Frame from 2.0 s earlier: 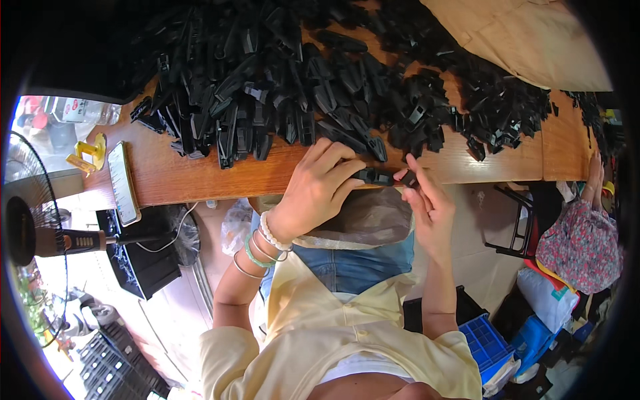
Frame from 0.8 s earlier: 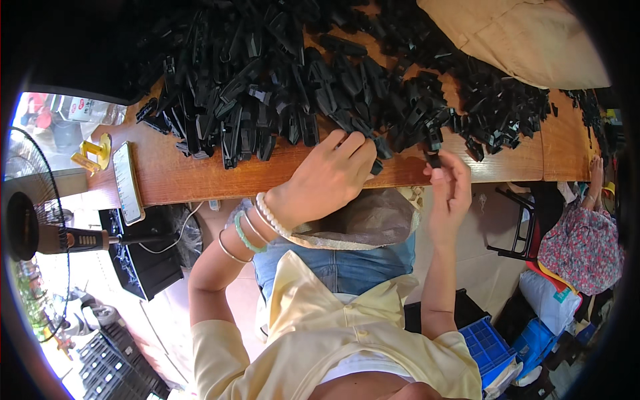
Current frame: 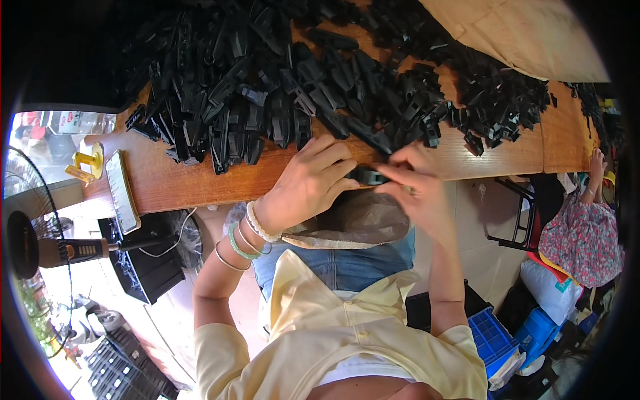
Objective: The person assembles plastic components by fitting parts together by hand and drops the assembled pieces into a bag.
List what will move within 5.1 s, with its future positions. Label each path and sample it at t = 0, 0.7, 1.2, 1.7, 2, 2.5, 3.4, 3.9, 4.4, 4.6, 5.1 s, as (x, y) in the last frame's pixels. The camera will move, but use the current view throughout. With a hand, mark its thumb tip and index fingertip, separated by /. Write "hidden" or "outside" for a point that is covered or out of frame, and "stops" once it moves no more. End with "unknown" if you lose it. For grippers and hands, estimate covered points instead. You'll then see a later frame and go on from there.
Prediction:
long black plastic shell: (368, 136) (357, 155) (361, 166) (361, 175) (359, 173) hidden hidden hidden hidden hidden hidden
small black plastic insert: hidden (403, 143) (432, 152) (385, 178) (374, 176) hidden hidden hidden hidden hidden hidden
long black plastic shell: hidden hidden hidden hidden hidden (321, 111) (351, 166) (345, 202) hidden hidden hidden
small black plastic insert: hidden hidden hidden hidden hidden (414, 135) (383, 162) hidden hidden hidden hidden
long black plastic shell: hidden hidden hidden hidden hidden hidden hidden hidden (329, 143) (329, 144) (357, 177)
small black plastic insert: hidden hidden hidden hidden hidden hidden hidden hidden (379, 147) (393, 150) (392, 177)
long black plastic shell: hidden hidden hidden hidden hidden hidden hidden hidden (357, 124) (366, 143) (359, 144)
left hand: (353, 187)/(353, 164) (365, 195)/(362, 176) (345, 182)/(347, 161) (340, 181)/(344, 166) (343, 179)/(349, 164) (347, 145)/(341, 127) (335, 174)/(333, 159) (342, 184)/(330, 159) (326, 183)/(332, 167) (335, 181)/(336, 167) (334, 188)/(336, 172)
right hand: (375, 189)/(375, 165) (388, 137)/(401, 125) (427, 160)/(429, 139) (387, 187)/(386, 167) (373, 185)/(374, 165) (422, 150)/(413, 128) (380, 172)/(378, 150) (361, 187)/(358, 168) (378, 157)/(377, 147) (384, 157)/(392, 139) (387, 189)/(391, 167)

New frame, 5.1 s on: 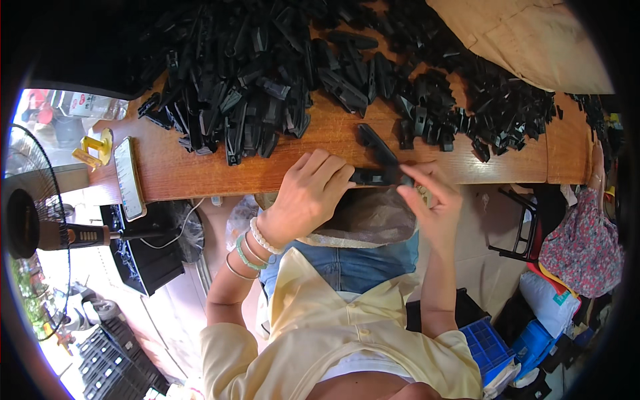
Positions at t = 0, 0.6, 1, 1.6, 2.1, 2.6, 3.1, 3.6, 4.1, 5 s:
small black plastic insert: (402, 178) (382, 187) hidden hidden hidden hidden hidden hidden hidden hidden
long black plastic shell: (377, 145) (377, 145) (380, 160) (363, 168) (377, 169) hidden hidden hidden hidden hidden
small black plastic insert: hidden hidden (405, 137) (411, 160) (398, 176) hidden hidden hidden hidden hidden
long black plastic shell: (343, 92) (343, 92) (343, 92) (343, 92) (343, 92) (350, 92) (359, 164) (348, 160) (365, 165) hidden
small black plastic insert: hidden hidden hidden hidden hidden (413, 112) (402, 132) (396, 161) (387, 167) hidden
long black plastic shell: hidden hidden hidden hidden hidden hidden (338, 92) (338, 92) (338, 92) (347, 136)
small black plastic insert: hidden hidden hidden hidden hidden hidden hidden (410, 135) (410, 135) (399, 149)
left hand: (344, 186)/(348, 170) (354, 194)/(359, 175) (356, 176)/(377, 152) (360, 164)/(359, 149) (363, 176)/(366, 159) (343, 110)/(353, 89) (356, 171)/(362, 148) (338, 162)/(346, 144) (352, 172)/(353, 153) (370, 172)/(359, 141)
right hand: (396, 190)/(402, 168) (387, 194)/(387, 178) (400, 142)/(408, 135) (406, 173)/(416, 154) (393, 187)/(396, 166) (401, 117)/(409, 99) (392, 141)/(401, 138) (397, 167)/(406, 152) (388, 176)/(392, 157) (390, 159)/(400, 144)

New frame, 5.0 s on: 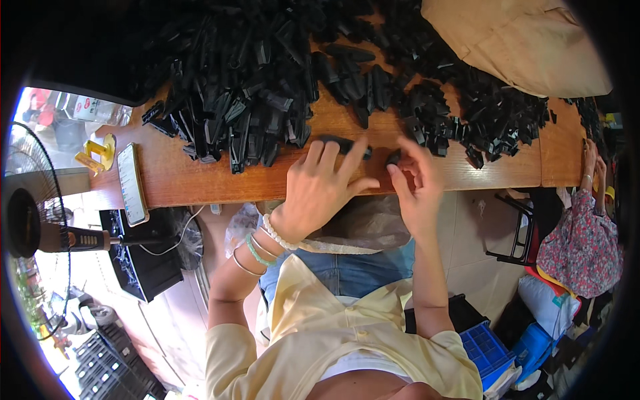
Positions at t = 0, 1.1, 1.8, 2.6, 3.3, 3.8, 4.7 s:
long black plastic shell: (344, 146) (362, 176) hidden hidden hidden hidden hidden
small black plastic insert: (394, 158) (376, 176) hidden hidden hidden hidden hidden
small black plastic insert: hidden hidden (419, 143) (374, 162) (379, 168) (365, 174) hidden
left hand: (367, 180)/(356, 150) (358, 187)/(361, 168) (360, 165)/(366, 151) (369, 102)/(372, 96) (345, 179)/(346, 162) (349, 185)/(349, 165) (341, 178)/(353, 159)
right hand: (386, 168)/(395, 152) (381, 183)/(381, 167) (411, 151)/(422, 137) (370, 171)/(376, 150) (381, 176)/(383, 155) (367, 184)/(364, 163) (413, 155)/(405, 140)

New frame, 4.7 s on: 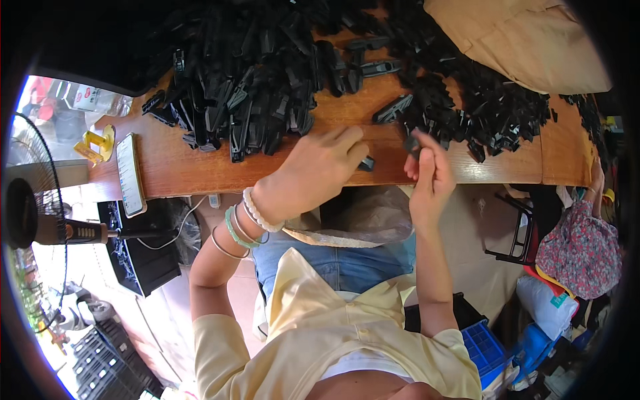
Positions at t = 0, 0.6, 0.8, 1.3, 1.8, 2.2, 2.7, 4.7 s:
small black plastic insert: (412, 145) (382, 162) (379, 159) hidden hidden hidden hidden hidden
long black plastic shell: (393, 109) (393, 109) (393, 109) (396, 103) (373, 140) (349, 138) (378, 149) hidden
small black plastic insert: hidden hidden hidden hidden (445, 145) (439, 138) (401, 153) hidden
long black plastic shell: (380, 68) (380, 68) (380, 68) (380, 68) (380, 68) (380, 68) (380, 68) (385, 147)
left hand: (345, 169)/(358, 149) (345, 163)/(347, 147) (345, 167)/(348, 151) (392, 111)/(389, 96) (355, 132)/(393, 112) (332, 137)/(361, 124) (353, 149)/(363, 136) (362, 152)/(374, 135)
right hand: (418, 147)/(410, 132) (379, 171)/(381, 153) (374, 166)/(374, 149) (401, 139)/(410, 133) (447, 149)/(439, 135) (443, 146)/(437, 129) (399, 161)/(400, 143) (410, 162)/(411, 144)

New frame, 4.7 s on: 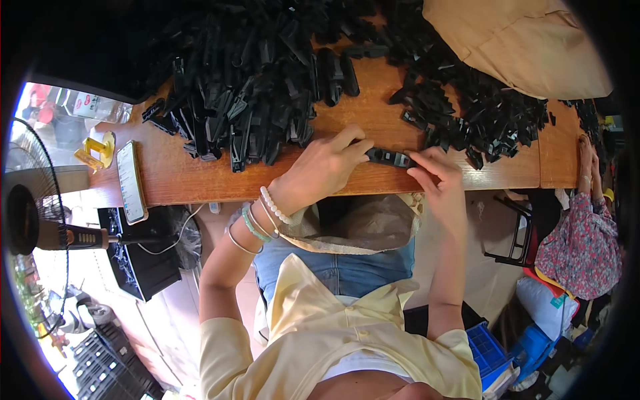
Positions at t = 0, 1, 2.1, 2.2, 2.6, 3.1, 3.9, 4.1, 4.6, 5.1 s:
long black plastic shell: hidden hidden hidden hidden hidden hidden (288, 132) (289, 124) (343, 175) (348, 179)
small black plastic insert: hidden hidden hidden hidden hidden (436, 138) (385, 157) (367, 166) (373, 165) (361, 180)
left hand: (360, 160)/(372, 144) (394, 153)/(393, 140) (365, 179)/(360, 170) (368, 190)/(361, 176) (321, 124)/(293, 92) (340, 158)/(330, 120) (318, 167)/(302, 140) (325, 162)/(315, 137) (325, 189)/(324, 169) (332, 189)/(333, 172)
right hand: (408, 170)/(408, 152) (424, 125)/(426, 117) (388, 173)/(387, 156) (391, 179)/(391, 162) (448, 142)/(455, 122) (426, 133)/(428, 115) (384, 168)/(382, 139) (373, 175)/(373, 156) (372, 176)/(374, 157) (360, 189)/(358, 170)

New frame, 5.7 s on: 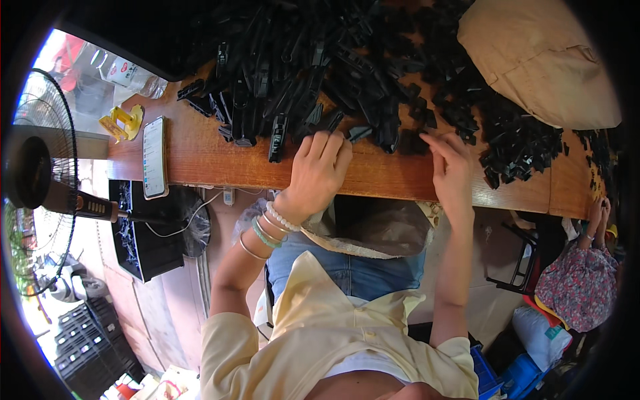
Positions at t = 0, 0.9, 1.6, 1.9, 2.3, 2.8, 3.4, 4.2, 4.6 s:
long black plastic shell: (355, 134) (381, 175) hidden hidden hidden hidden hidden hidden hidden
small black plastic insert: (422, 141) (411, 174) hidden hidden hidden hidden hidden hidden hidden
small black plastic insert: hidden (427, 147) (427, 147) (431, 147) (450, 163) (413, 180) hidden hidden hidden
long black plastic shell: hidden hidden hidden hidden (388, 128) (388, 128) (396, 160) (392, 165) (373, 207)
small black plastic insert: hidden hidden hidden hidden (417, 136) (417, 136) (423, 145) (410, 169) hidden
left hand: (339, 155)/(345, 140) (372, 183)/(373, 161) (376, 165)/(382, 141) (368, 124)/(395, 106) (373, 174)/(390, 157) (376, 181)/(383, 166) (376, 163)/(381, 155) (376, 171)/(378, 157) (379, 179)/(389, 164)
right hand: (429, 147)/(423, 132) (410, 184)/(415, 164) (402, 186)/(405, 167) (424, 148)/(430, 130) (433, 170)/(437, 147) (399, 194)/(403, 173) (420, 152)/(420, 132) (408, 178)/(410, 159) (400, 199)/(398, 180)

